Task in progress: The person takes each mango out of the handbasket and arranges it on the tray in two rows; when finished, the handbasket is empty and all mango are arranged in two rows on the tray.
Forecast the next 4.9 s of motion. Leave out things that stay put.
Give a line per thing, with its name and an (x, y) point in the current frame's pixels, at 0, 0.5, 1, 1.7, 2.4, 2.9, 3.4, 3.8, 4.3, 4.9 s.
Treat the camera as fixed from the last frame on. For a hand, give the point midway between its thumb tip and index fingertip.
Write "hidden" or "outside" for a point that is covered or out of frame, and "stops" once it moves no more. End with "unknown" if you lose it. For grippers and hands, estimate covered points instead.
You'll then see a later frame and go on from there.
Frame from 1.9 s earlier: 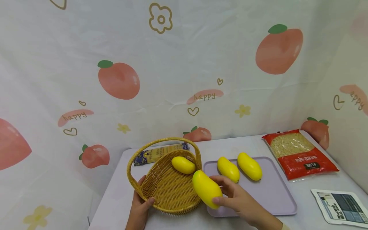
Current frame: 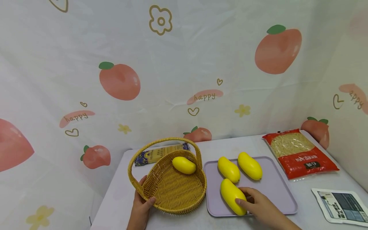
right hand: (234, 197) (236, 194) (236, 196) (238, 195) (240, 168) (232, 156) (209, 155) (192, 158) (178, 162) (172, 165)

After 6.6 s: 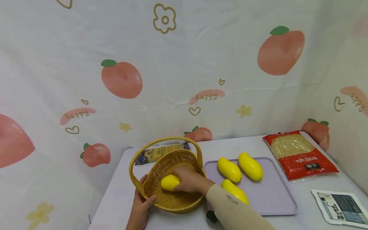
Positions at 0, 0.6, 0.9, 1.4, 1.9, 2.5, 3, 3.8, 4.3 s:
yellow mango: (173, 183) (175, 183) (177, 181) (191, 183) (208, 185) (228, 190) (247, 188) (260, 195) (261, 196)
right hand: (170, 183) (173, 184) (174, 182) (187, 184) (204, 185) (224, 189) (245, 187) (259, 200) (263, 201)

